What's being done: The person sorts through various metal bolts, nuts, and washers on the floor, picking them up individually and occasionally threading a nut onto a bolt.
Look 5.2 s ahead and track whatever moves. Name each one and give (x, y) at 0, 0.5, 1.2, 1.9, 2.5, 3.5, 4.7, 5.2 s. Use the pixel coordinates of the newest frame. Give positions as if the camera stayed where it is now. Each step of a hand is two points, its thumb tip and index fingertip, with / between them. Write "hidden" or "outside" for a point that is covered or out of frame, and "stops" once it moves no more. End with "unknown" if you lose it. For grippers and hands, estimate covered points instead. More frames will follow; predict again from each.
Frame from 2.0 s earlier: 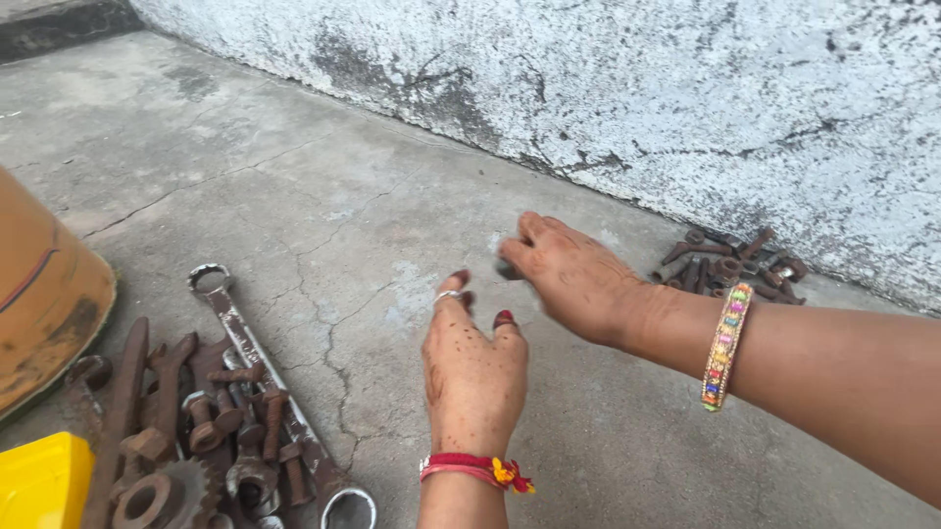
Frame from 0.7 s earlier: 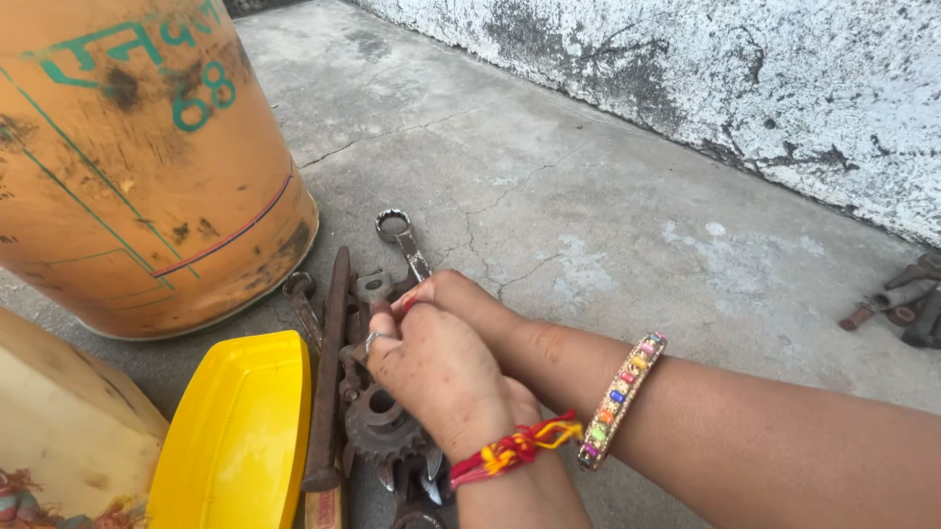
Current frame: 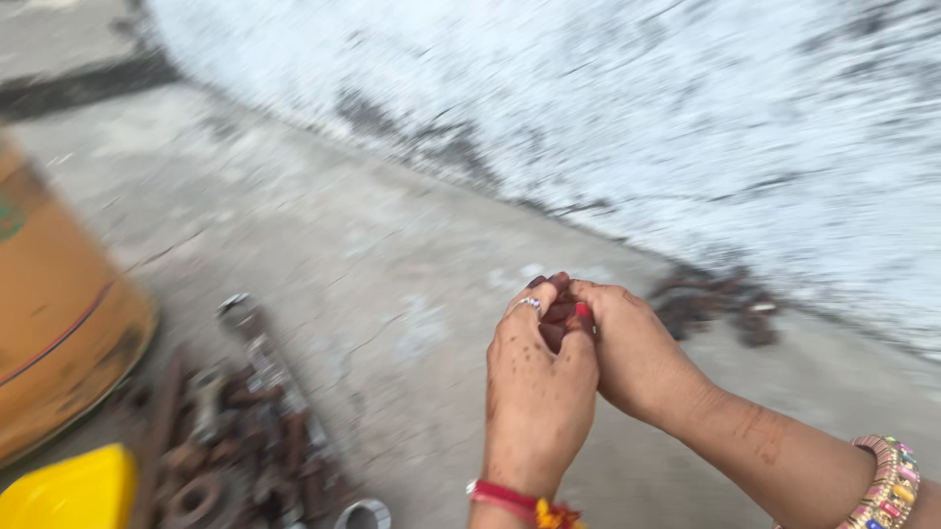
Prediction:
left hand: (572, 322)/(557, 289) outside unknown
right hand: (556, 325)/(541, 313) outside unknown

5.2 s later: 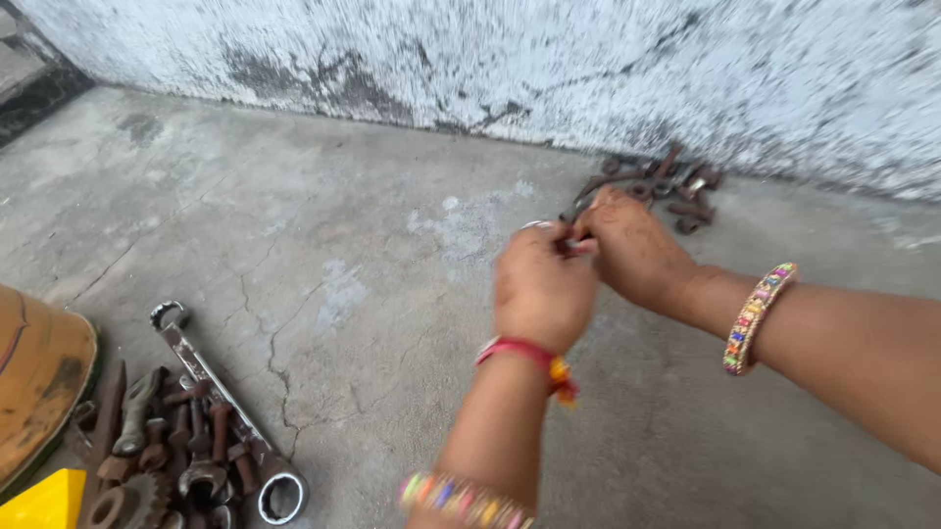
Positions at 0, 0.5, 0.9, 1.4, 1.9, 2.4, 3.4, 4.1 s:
short dark bolt: (570, 235) (486, 202) (402, 191) (177, 370) hidden hidden hidden hidden
left hand: (578, 251)/(577, 249) (417, 185)/(450, 187) (364, 240)/(394, 204) (193, 380)/(206, 358) (152, 407)/(155, 376) (395, 337)/(390, 303) (270, 331)/(277, 308) (120, 390)/(121, 357)
right hand: (584, 251)/(585, 248) (489, 195)/(501, 193) (383, 231)/(408, 186) (187, 386)/(184, 355) (183, 405)/(163, 395) (434, 269)/(423, 265) (379, 294)/(380, 281) (185, 413)/(163, 385)

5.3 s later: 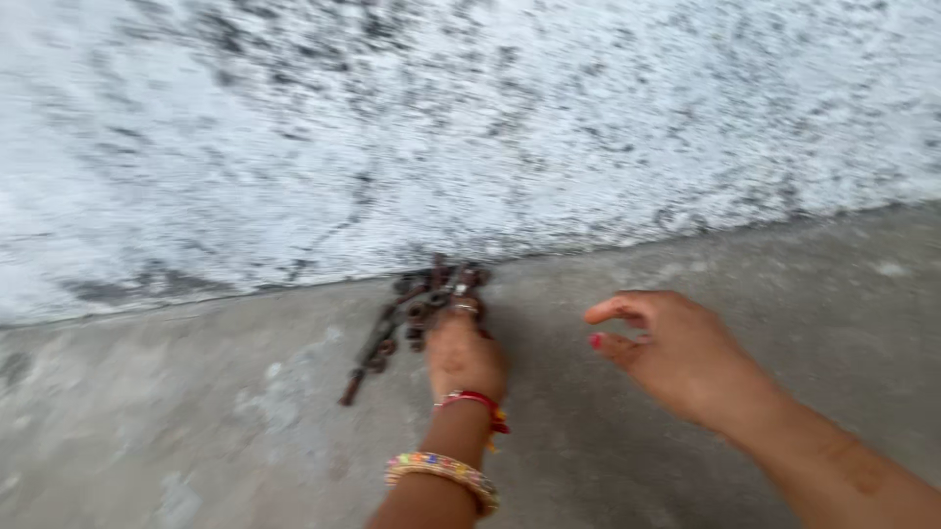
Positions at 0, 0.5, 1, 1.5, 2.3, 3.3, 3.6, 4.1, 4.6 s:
rusty nut: hidden (522, 379) outside outside outside stops
grey metal sleeve: hidden (372, 339) (372, 339) (372, 339) (372, 339) (259, 378) (214, 445) outside outside
short rusty stud: (351, 389) (351, 389) (351, 389) (351, 389) (351, 389) (351, 389) (351, 389) (351, 389) (369, 377)
left hand: (471, 336)/(472, 311) (507, 376)/(515, 362) outside/(375, 477) outside outside/(141, 521) outside outside outside outside/(227, 502)
right hand: (584, 341)/(589, 324) (538, 384)/(521, 347) outside/(349, 486) outside (246, 515)/(239, 497) (284, 387)/(282, 362) outside outside (401, 389)/(381, 357)

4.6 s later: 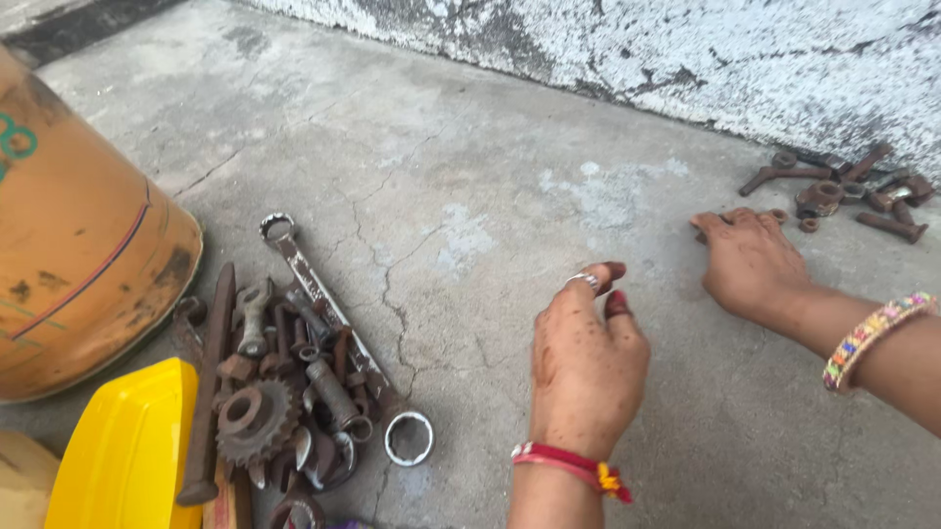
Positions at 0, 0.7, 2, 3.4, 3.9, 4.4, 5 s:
short rusty stud: (701, 235) (349, 285) hidden hidden hidden hidden hidden
rusty hex bolt: (891, 226) (891, 226) (891, 226) (870, 236) outside outside (469, 328)
left hand: (611, 298)/(611, 275) (327, 295)/(321, 269) outside (874, 250)/(871, 233) outside (902, 346)/(897, 320) (391, 284)/(395, 274)
right hand: (723, 266)/(698, 223) (371, 301)/(383, 307) outside outside outside outside (459, 356)/(448, 331)

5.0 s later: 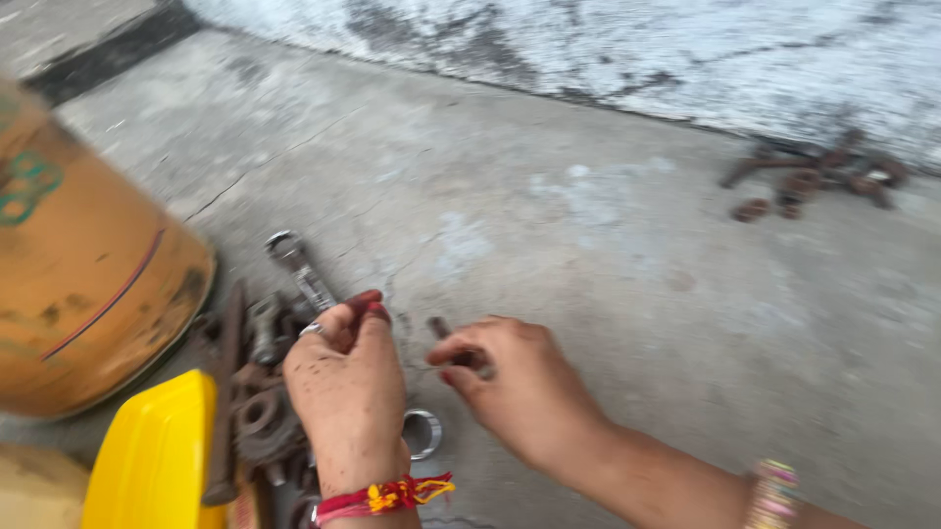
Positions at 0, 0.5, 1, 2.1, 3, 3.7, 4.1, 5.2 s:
left hand: (381, 309)/(385, 299) (292, 321)/(297, 304) (332, 307)/(327, 302) (830, 307)/(840, 274) (904, 190)/(872, 150) (872, 208)/(833, 163) (845, 174)/(790, 136) (866, 228)/(853, 198)
right hand: (448, 375)/(438, 351) (314, 417)/(314, 378) (336, 404)/(339, 385) (908, 294)/(896, 268) outside outside outside outside

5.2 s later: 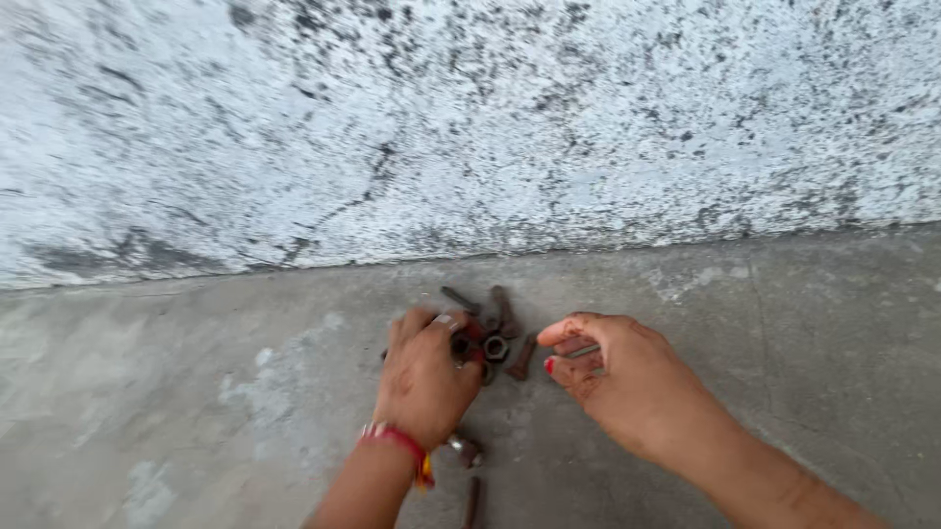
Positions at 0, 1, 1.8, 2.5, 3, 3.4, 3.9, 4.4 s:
thick rusty bolt: (468, 344) (463, 502) hidden hidden hidden outside stops
long rusty bolt: (473, 503) (473, 503) (473, 503) (473, 503) (473, 503) (473, 503) outside outside
left hand: (474, 366)/(465, 334) outside outside outside outside outside outside outside
right hand: (544, 364)/(544, 344) outside/(419, 495) outside outside outside outside (441, 515)/(440, 476) outside

